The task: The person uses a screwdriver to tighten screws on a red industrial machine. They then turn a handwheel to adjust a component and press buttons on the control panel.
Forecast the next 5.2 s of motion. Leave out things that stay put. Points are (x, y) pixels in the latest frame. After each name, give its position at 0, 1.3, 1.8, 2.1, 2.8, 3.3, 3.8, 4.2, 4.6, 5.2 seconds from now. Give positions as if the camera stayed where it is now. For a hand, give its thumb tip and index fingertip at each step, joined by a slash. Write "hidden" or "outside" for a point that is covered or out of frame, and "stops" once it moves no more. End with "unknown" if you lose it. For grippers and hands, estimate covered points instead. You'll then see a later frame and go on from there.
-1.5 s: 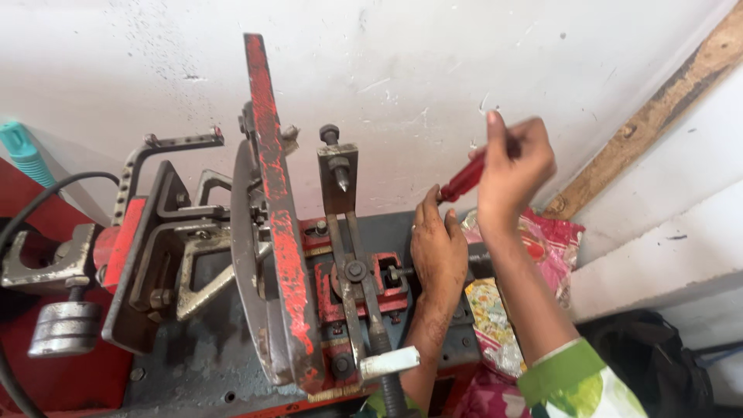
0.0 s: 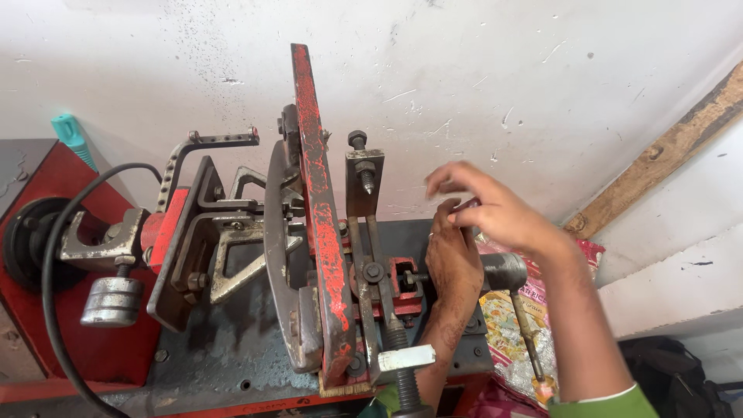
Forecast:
red-handled screwdriver: (464, 209) (487, 221) (569, 299) (630, 311) outside outside (362, 412) (351, 417) (353, 401) (261, 367)
dark pointed adjustment bolt: (359, 145) (359, 145) (359, 145) (366, 136) (380, 119) (374, 126) (373, 122) (373, 124) (377, 120) (366, 131)
left hand: (468, 217)/(459, 201) (484, 235)/(467, 204) (581, 362)/(555, 291) outside/(603, 332) (442, 381)/(337, 378) (429, 395)/(345, 367) (354, 364)/(407, 384) (426, 397)/(339, 369) (420, 392)/(346, 349) (321, 376)/(248, 323)
right hand: (454, 210)/(436, 182) (496, 225)/(506, 208) (563, 346)/(566, 323) (619, 356)/(590, 331) (366, 110)/(373, 128) (366, 122)/(359, 125) (357, 128)/(356, 130) (361, 123)/(355, 126) (361, 123)/(358, 121) outside/(377, 415)

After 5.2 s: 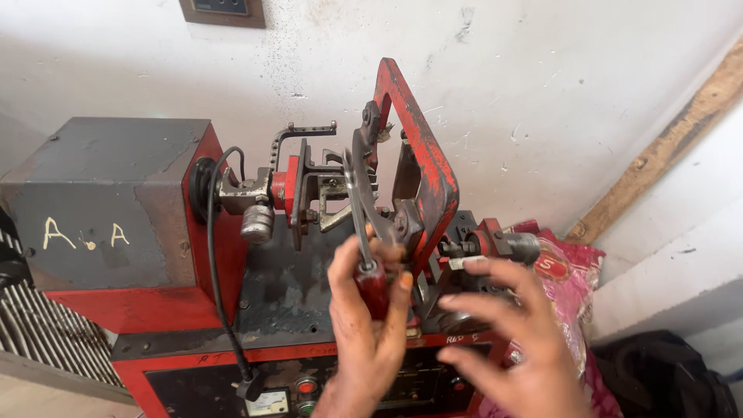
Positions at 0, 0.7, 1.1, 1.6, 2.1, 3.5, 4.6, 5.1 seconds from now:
red-handled screwdriver: (368, 262) (442, 152) (454, 147) (453, 152) (458, 153) (439, 159) stops
silver metal handwheel: (467, 319) (484, 314) (496, 313) (457, 318) (489, 313) (489, 310) (470, 301) (499, 302)
left hand: (406, 274)/(364, 228) (447, 198)/(458, 126) (464, 194)/(469, 126) (458, 197)/(469, 137) (461, 195)/(467, 134) (447, 201)/(452, 151) (446, 194)/(451, 155) (447, 193)/(451, 159)
right hand: (443, 339)/(451, 291) (506, 298)/(495, 292) (476, 315)/(491, 297) (429, 312)/(450, 303) (442, 352)/(452, 352) (366, 375)/(368, 369) (423, 289)/(445, 279) (530, 287)/(496, 285)

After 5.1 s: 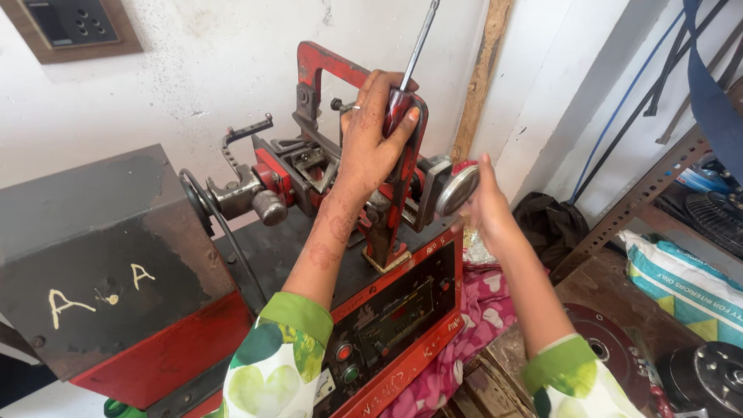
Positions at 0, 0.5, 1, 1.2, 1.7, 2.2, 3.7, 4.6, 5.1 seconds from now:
right hand: (475, 167)/(451, 182) (437, 220)/(444, 196) (414, 237)/(416, 228) (430, 213)/(440, 182) (474, 169)/(439, 178) (415, 220)/(417, 203) (429, 202)/(438, 194) (432, 208)/(436, 200) (445, 169)/(460, 151)

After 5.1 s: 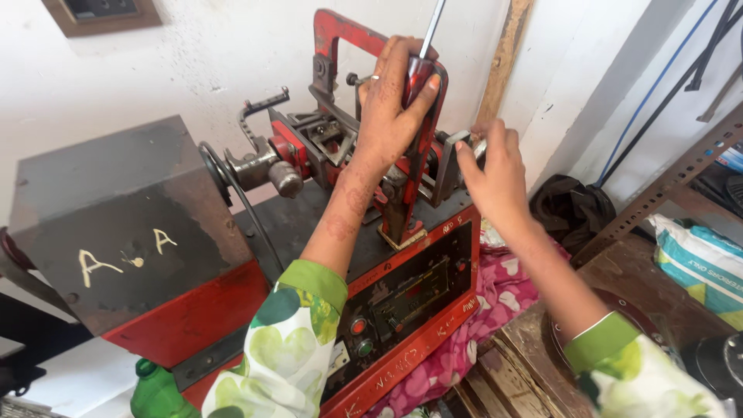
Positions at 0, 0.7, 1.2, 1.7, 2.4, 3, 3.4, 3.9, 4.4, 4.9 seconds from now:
left hand: (437, 82)/(425, 52) (438, 83)/(428, 51) (438, 84)/(428, 50) (439, 84)/(429, 50) (440, 83)/(431, 50) (440, 83)/(429, 49) (438, 85)/(428, 48) (437, 86)/(426, 51) (439, 82)/(427, 46) (455, 67)/(440, 24)
right hand: (462, 147)/(480, 128) (451, 227)/(452, 216) (454, 166)/(474, 146) (475, 194)/(482, 177) (438, 195)/(444, 192) (459, 163)/(465, 151) (466, 195)/(487, 176) (454, 190)/(452, 173) (476, 139)/(483, 125) (431, 207)/(431, 157)

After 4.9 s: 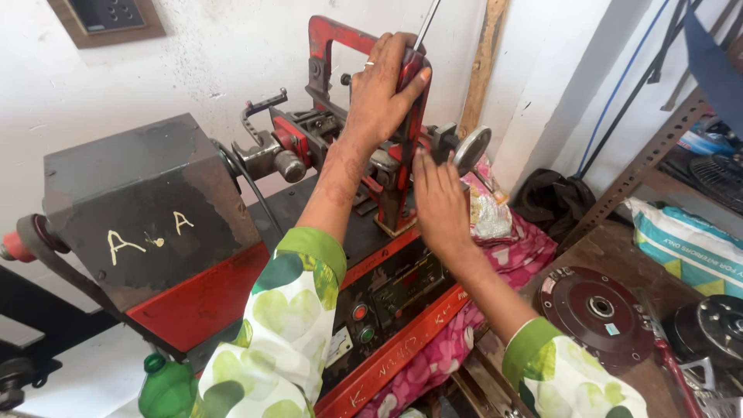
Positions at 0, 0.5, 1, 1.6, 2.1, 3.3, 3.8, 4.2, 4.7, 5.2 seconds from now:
red-handled screwdriver: (414, 51) (417, 50) (419, 51) (419, 51) (418, 55) (413, 58) (417, 58) (417, 61) (415, 60) (381, 220)
left hand: (437, 63)/(421, 26) (447, 58)/(430, 12) (444, 59)/(427, 18) (442, 62)/(427, 23) (439, 68)/(424, 29) (429, 73)/(415, 39) (427, 83)/(416, 52) (429, 87)/(418, 49) (433, 83)/(423, 49) (396, 227)/(387, 211)
right hand: (421, 195)/(419, 147) (422, 130)/(447, 129) (425, 192)/(426, 156) (422, 213)/(438, 173) (450, 128)/(469, 113) (416, 238)/(422, 197) (444, 149)/(460, 117) (449, 160)/(454, 133) (440, 162)/(451, 123) (439, 288)/(433, 256)

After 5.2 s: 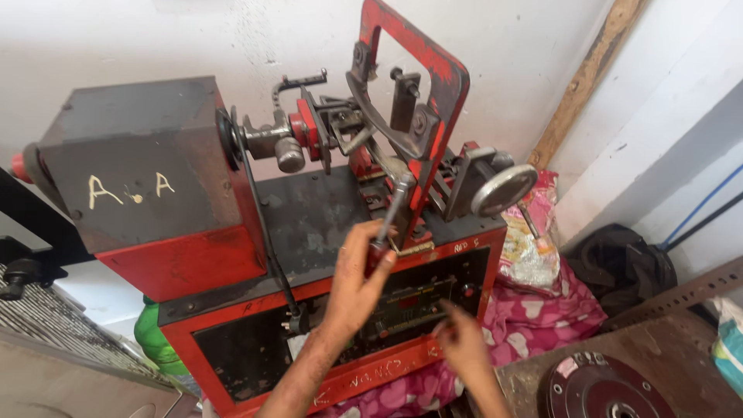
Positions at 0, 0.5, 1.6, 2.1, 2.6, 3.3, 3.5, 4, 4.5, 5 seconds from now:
red-handled screwdriver: (381, 240) (345, 221) (312, 224) (312, 222) (312, 220) (317, 219) stops
left hand: (394, 253)/(391, 233) (349, 233)/(342, 210) (319, 243)/(318, 218) (320, 244)/(318, 221) (320, 246)/(318, 222) (324, 247)/(319, 217) (322, 245)/(318, 216) (321, 243)/(323, 213) stops
right hand: (437, 327)/(442, 291) (412, 357)/(433, 305) (399, 350)/(435, 306) (408, 350)/(436, 309) (439, 323)/(471, 296) (450, 325)/(470, 302) (407, 361)/(420, 318) (344, 383)/(344, 323) (338, 379)/(345, 320) (326, 380)/(348, 320)

